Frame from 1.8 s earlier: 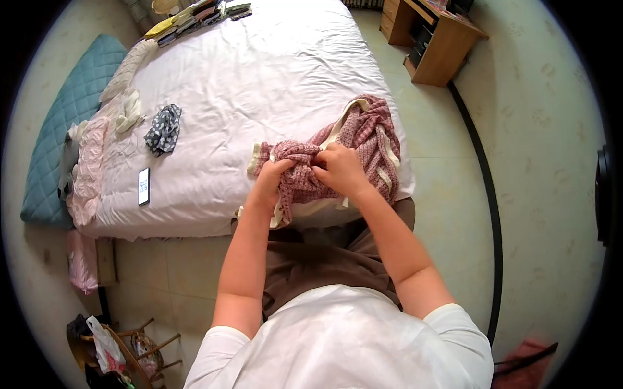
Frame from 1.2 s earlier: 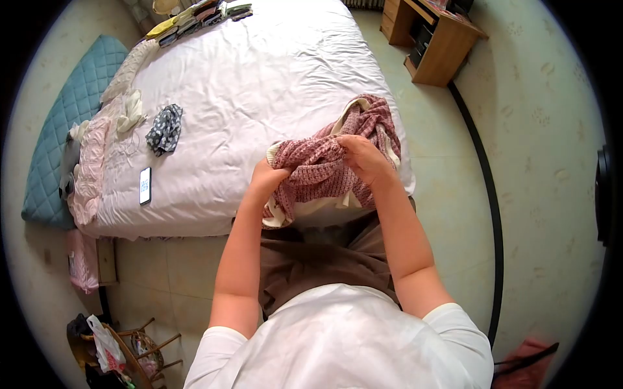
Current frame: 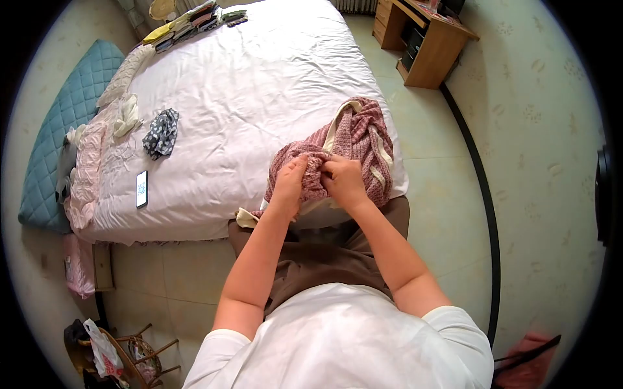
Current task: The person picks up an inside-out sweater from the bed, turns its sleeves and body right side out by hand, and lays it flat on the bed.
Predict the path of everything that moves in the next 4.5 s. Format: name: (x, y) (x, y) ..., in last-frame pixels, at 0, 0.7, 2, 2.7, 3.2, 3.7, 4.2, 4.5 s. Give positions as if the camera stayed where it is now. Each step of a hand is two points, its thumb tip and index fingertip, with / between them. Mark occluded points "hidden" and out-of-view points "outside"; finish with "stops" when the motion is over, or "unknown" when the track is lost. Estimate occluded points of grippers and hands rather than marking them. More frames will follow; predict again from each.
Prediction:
left hand: (304, 154)/(317, 159) (292, 153)/(304, 160) (308, 191)/(311, 177) (315, 167)/(318, 177) (306, 168)/(312, 172) (296, 182)/(298, 178) (322, 177)/(318, 173) (324, 180)/(320, 180)
right hand: (324, 175)/(324, 174) (335, 167)/(332, 166) (346, 163)/(339, 163) (336, 188)/(336, 182) (365, 165)/(363, 158) (371, 161)/(366, 154) (351, 162)/(348, 162) (350, 169)/(359, 164)

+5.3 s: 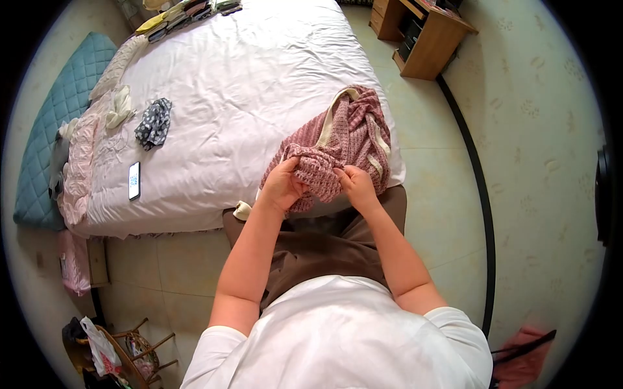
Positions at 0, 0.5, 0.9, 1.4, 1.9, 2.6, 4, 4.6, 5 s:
left hand: (295, 156)/(307, 154) (304, 156)/(312, 152) (316, 184)/(312, 172) (296, 167)/(297, 153) (311, 185)/(312, 178) (296, 167)/(298, 160) (306, 174)/(300, 174) (281, 161)/(296, 156) (282, 163)/(298, 156)
right hand: (332, 174)/(337, 180) (326, 180)/(331, 175) (334, 158)/(336, 167) (346, 153)/(345, 163) (325, 159)/(325, 164) (328, 172)/(327, 171) (323, 152)/(319, 157) (324, 166)/(324, 163) (322, 170)/(323, 165)

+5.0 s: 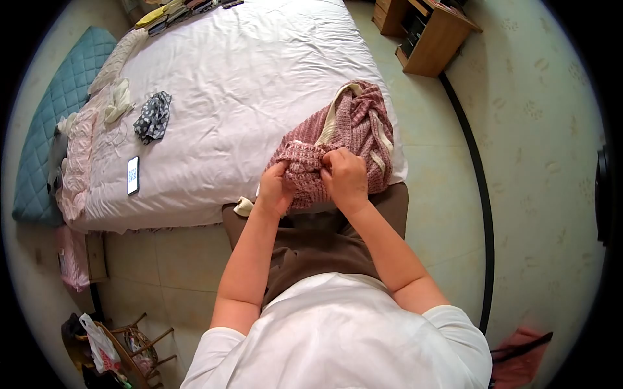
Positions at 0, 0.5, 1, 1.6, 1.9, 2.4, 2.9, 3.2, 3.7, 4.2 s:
pink knit sweater with cream trim: (335, 145) (335, 146) (333, 150) (335, 147) (332, 148) (321, 147) (306, 133) (301, 134) (301, 137) (294, 136)
left hand: (284, 159)/(300, 152) (289, 155)/(305, 149) (277, 169)/(276, 161) (310, 172)/(312, 160) (267, 150)/(280, 144) (280, 156)/(255, 137) (220, 119)/(221, 120) (238, 133)/(226, 128) (285, 164)/(270, 151) (270, 159)/(266, 160)
right hand: (325, 167)/(327, 162) (318, 167)/(319, 166) (369, 128)/(365, 126) (321, 176)/(331, 143) (324, 172)/(327, 149) (343, 170)/(343, 163) (360, 153)/(366, 142) (372, 148)/(385, 134) (375, 154)/(376, 144) (343, 170)/(343, 162)

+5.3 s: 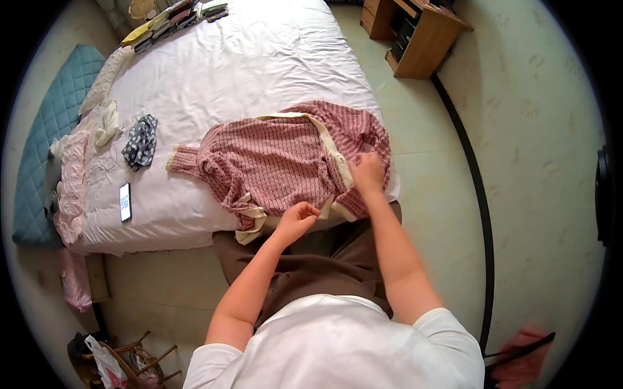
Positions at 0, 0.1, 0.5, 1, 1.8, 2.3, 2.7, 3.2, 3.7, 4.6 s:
pink knit sweater with cream trim: (290, 163) (289, 163) (291, 167) (290, 180) (291, 182) (280, 185) (281, 183) (277, 166) (263, 172) (258, 179)
left hand: (315, 219)/(317, 215) (312, 214)/(315, 211) (306, 172)/(305, 148) (324, 149)/(322, 154) (303, 144)/(307, 143) (321, 176)/(304, 157) (297, 139)/(305, 143) (258, 91)/(272, 99) (262, 118)/(270, 125) (289, 150)/(290, 145)
right hand: (349, 164)/(360, 157) (343, 170)/(350, 166) (355, 193)/(351, 188) (379, 163)/(383, 156) (347, 171)/(343, 171) (352, 146)/(339, 148) (342, 146)/(346, 146) (326, 92)/(312, 89) (313, 106)/(303, 104) (317, 144)/(321, 150)

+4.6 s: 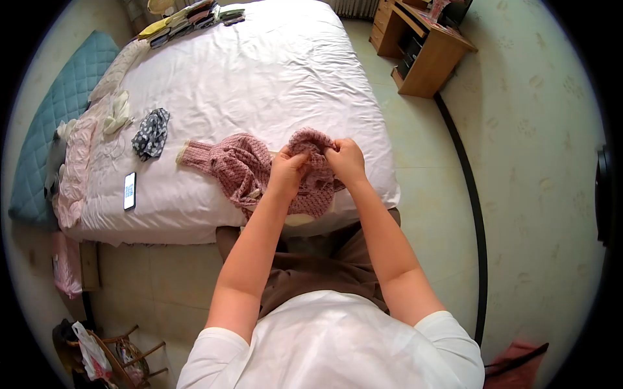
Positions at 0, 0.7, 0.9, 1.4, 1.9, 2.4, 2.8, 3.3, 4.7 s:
left hand: (305, 148)/(306, 144) (306, 154)/(303, 145) (316, 170)/(314, 168) (318, 179)/(319, 176) (302, 163)/(303, 160) (270, 134)/(269, 136) (308, 144)/(300, 142) (309, 154)/(307, 160) (296, 168)/(300, 164)
right hand: (329, 146)/(332, 152) (339, 135)/(328, 143) (329, 137)/(321, 151) (323, 141)/(313, 155) (330, 170)/(326, 159) (366, 156)/(367, 154) (325, 147)/(322, 150) (319, 159)/(319, 156) (347, 148)/(338, 148)

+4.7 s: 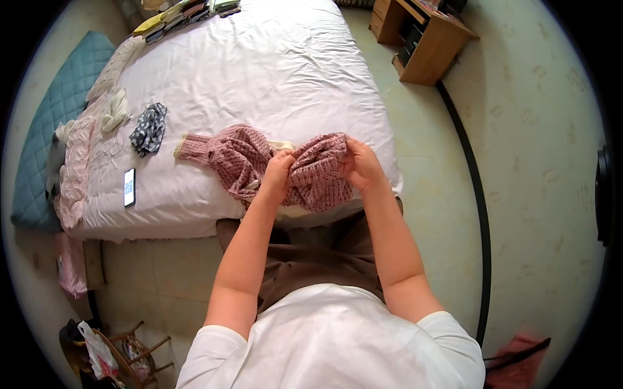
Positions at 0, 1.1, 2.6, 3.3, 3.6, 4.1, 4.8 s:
left hand: (295, 159)/(298, 154) (296, 151)/(290, 151) (304, 150)/(303, 148) (291, 147)/(310, 146) (291, 144)/(308, 145) (298, 144)/(290, 139) (294, 144)/(291, 145)
right hand: (346, 137)/(337, 137) (339, 159)/(337, 155) (332, 144)/(326, 144) (338, 147)/(341, 144) (326, 154)/(327, 150) (340, 140)/(338, 141) (351, 140)/(354, 140)

